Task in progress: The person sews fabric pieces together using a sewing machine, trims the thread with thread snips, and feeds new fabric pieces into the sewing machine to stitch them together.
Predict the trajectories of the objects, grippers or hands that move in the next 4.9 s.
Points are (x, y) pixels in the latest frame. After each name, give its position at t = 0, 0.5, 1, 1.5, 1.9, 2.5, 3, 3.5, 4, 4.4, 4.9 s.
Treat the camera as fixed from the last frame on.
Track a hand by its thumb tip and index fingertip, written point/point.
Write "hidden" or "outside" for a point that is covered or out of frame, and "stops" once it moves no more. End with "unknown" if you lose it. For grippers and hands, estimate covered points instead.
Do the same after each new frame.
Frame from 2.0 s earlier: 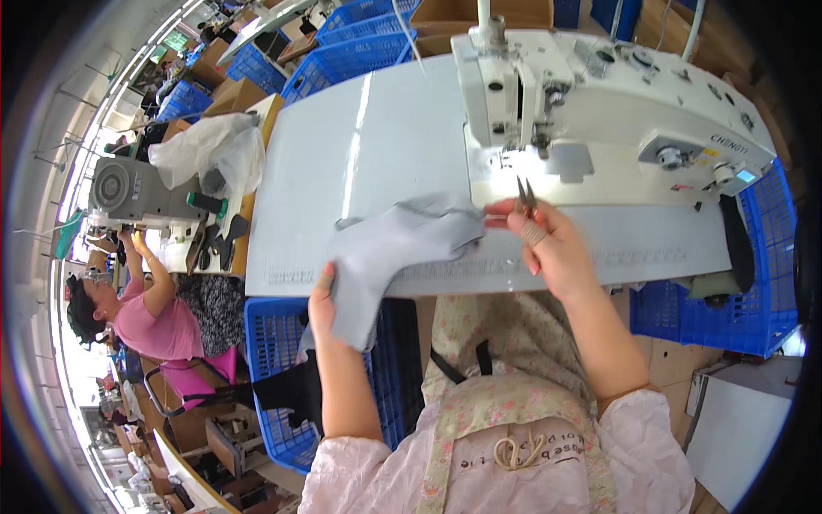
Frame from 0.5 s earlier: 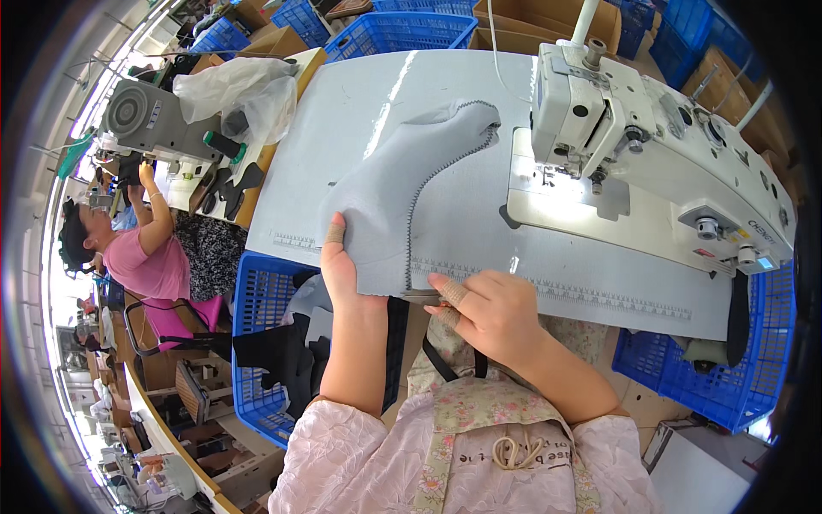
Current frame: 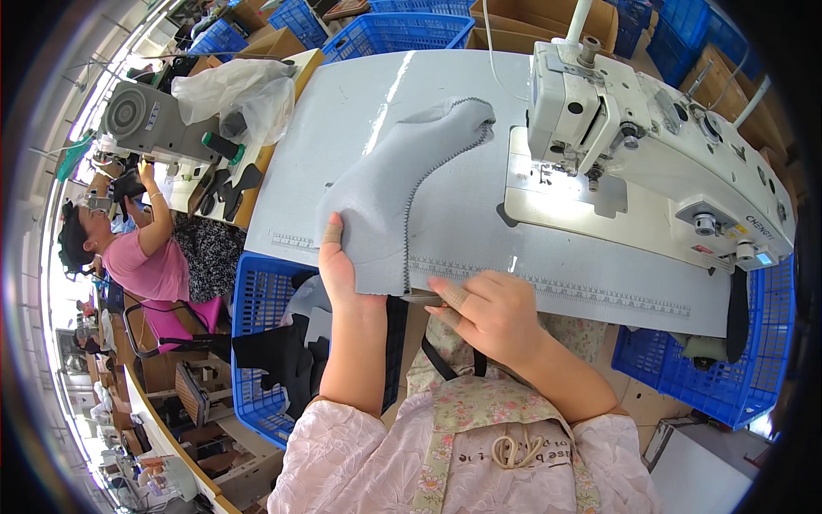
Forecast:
grey sewn fabric bootie: (392, 190) (393, 192) (392, 191) (391, 189) (355, 142) hidden hidden hidden hidden hidden hidden
orange thread snips: (432, 299) (429, 296) (431, 294) (435, 317) (542, 236) (558, 234) (556, 231) (554, 230) (543, 227) (525, 221) (590, 231)
large black fabric panel: (276, 353) (276, 353) (276, 353) (276, 353) (276, 353) (276, 353) (279, 355) (281, 354) (245, 331) (242, 244) (327, 231)
right hand: (438, 313)/(435, 283) (443, 303)/(435, 280) (442, 303)/(434, 278) (451, 314)/(442, 291) (529, 243)/(540, 220) (541, 242)/(548, 218) (543, 235)/(548, 212) (541, 236)/(546, 213) (536, 235)/(543, 212) (524, 233)/(532, 209) (549, 238)/(544, 221)

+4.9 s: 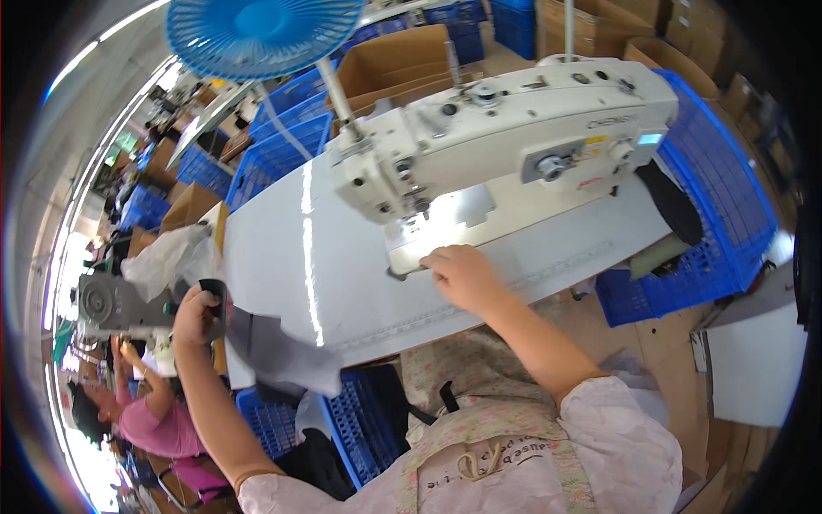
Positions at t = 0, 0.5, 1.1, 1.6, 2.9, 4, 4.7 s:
orange thread snips: (477, 242) (534, 218) (548, 202) stops
large black fabric panel: (267, 347) (331, 305) (337, 305) (346, 324) (386, 309) (396, 296) (393, 294)
black sole-shaped fabric piece: (670, 203) (670, 203) (675, 202) (715, 197) (515, 239) (516, 229) (493, 228)
left hand: (216, 301)/(225, 289) (367, 280)/(372, 269) (370, 290)/(372, 273) (387, 309)/(376, 269) (426, 285)/(419, 248) (427, 271)/(417, 239) (428, 270)/(420, 238)
right hand: (440, 271)/(428, 260) (549, 230)/(541, 214) (666, 199)/(665, 197) (694, 247)/(695, 227) (443, 261)/(438, 249) (443, 246)/(445, 238) (587, 204)/(594, 194)

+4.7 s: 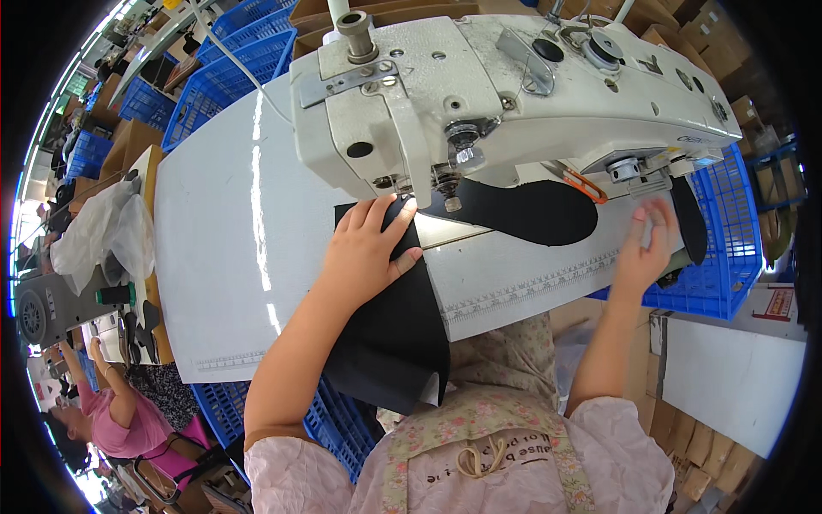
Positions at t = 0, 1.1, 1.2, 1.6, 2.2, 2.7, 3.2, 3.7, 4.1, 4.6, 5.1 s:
large black fabric panel: (392, 315) (392, 316) (391, 316) (384, 320) (384, 320) (377, 313) (369, 292) (361, 290) (361, 286) (354, 277) (346, 261)
black sole-shaped fabric piece: (514, 209) (514, 209) (514, 209) (544, 209) (541, 224) (532, 251) (471, 280) (466, 261) (460, 251) (459, 243) (454, 230)
left hand: (418, 251)/(411, 207) (417, 251)/(409, 208) (416, 251)/(409, 208) (415, 253)/(406, 208) (419, 249)/(397, 201) (422, 267)/(402, 215) (418, 286)/(414, 234) (423, 368)/(436, 320) (404, 364)/(420, 341) (397, 345)/(412, 326) (388, 325)/(401, 307)
right hand: (627, 208)/(637, 200) (625, 210)/(633, 196) (627, 209)/(635, 194) (470, 217)/(464, 205) (443, 213)/(447, 205) (450, 227)/(449, 210) (438, 248)/(438, 229) (489, 340)/(471, 297) (495, 317)/(471, 298) (487, 307)/(461, 286) (473, 289)/(450, 267)

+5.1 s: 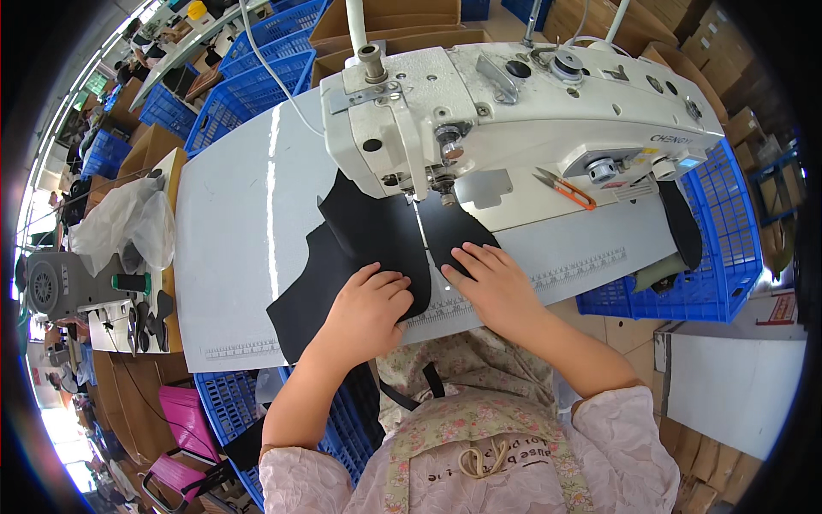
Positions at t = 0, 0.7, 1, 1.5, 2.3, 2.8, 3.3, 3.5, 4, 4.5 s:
large black fabric panel: (357, 257) (346, 240) (342, 231) (337, 218) (334, 201) (330, 198) (325, 200) (327, 198) (325, 205) (326, 209)
black sole-shaped fabric piece: (456, 234) (451, 219) (449, 209) (446, 199) (451, 207) (447, 211) (434, 210) (433, 206) (427, 204) (426, 204)
left hand: (393, 317)/(405, 301) (388, 293)/(398, 278) (385, 282)/(396, 267) (384, 264)/(394, 249) (369, 253)/(388, 240) (379, 253)/(395, 249) (384, 251)/(395, 244) (389, 247)/(394, 240) stops
right hand: (472, 288)/(451, 266) (464, 264)/(443, 243) (459, 252)/(440, 232) (452, 236)/(433, 218) (465, 228)/(444, 220) (461, 230)/(451, 230) (453, 225)/(440, 218) (448, 223)/(436, 214) (443, 225)/(438, 217) (447, 229)/(430, 210)

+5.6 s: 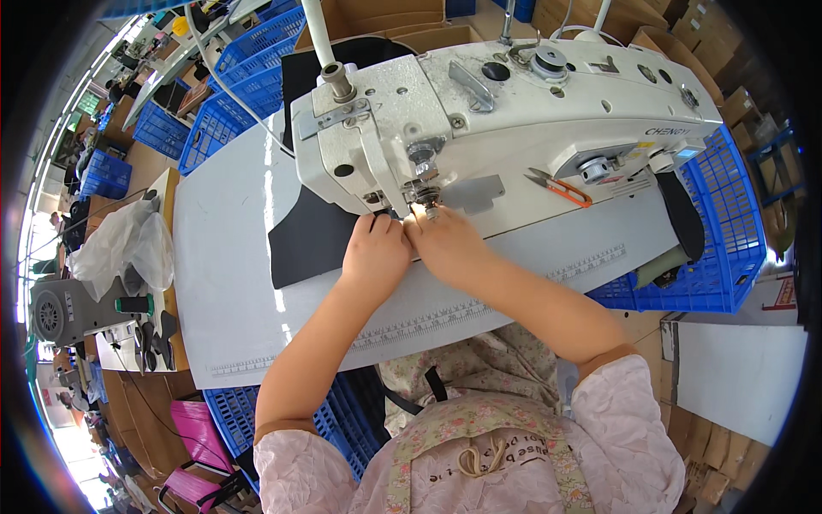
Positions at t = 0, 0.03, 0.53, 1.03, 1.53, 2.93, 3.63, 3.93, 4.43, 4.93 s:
large black fabric panel: (317, 229) (317, 229) (301, 217) (310, 234) (311, 233) (313, 233) (314, 232) (303, 219) (321, 237) (319, 237)
left hand: (394, 247)/(395, 241) (393, 248)/(394, 241) (380, 241)/(385, 233) (391, 249)/(394, 239) (392, 241)/(392, 239) (396, 237)/(397, 231) (397, 238)/(396, 232) (375, 237)/(383, 216) (389, 256)/(390, 242) (390, 253)/(396, 239)
right hand: (420, 240)/(421, 234) (420, 240)/(420, 233) (453, 212)/(449, 212) (450, 226)/(443, 218) (435, 233)/(432, 227) (432, 229)/(424, 221) (426, 229)/(422, 224) (452, 208)/(447, 199) (447, 233)/(443, 229) (448, 227)/(427, 223)

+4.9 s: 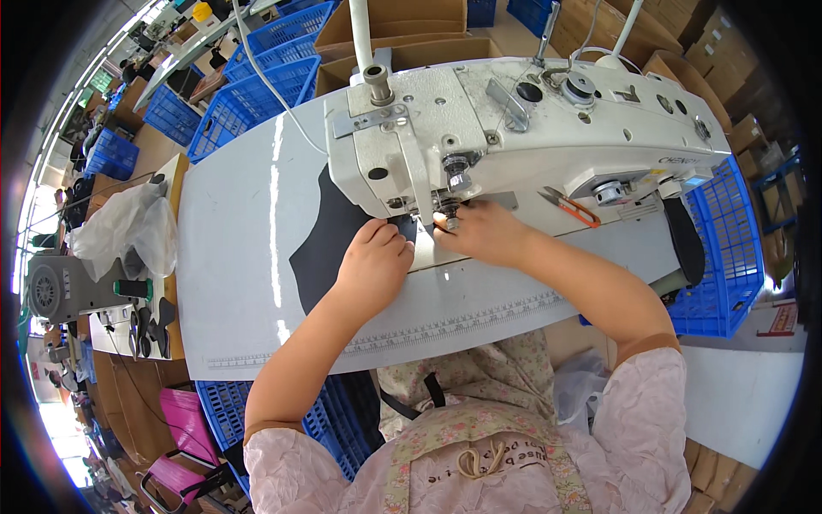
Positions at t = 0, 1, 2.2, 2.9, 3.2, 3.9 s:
black sole-shaped fabric piece: (433, 227) hidden (480, 201) (484, 201) (484, 200) (439, 221)
left hand: (400, 259)/(407, 246) (396, 253)/(406, 227) (403, 259)/(408, 242) (407, 249)/(408, 232) (405, 246)/(408, 234) (385, 261)/(396, 236)
right hand: (458, 238)/(439, 232) (467, 220)/(461, 207) (455, 246)/(460, 245) (451, 241)/(440, 233) (446, 239)/(434, 229) (464, 227)/(455, 218)

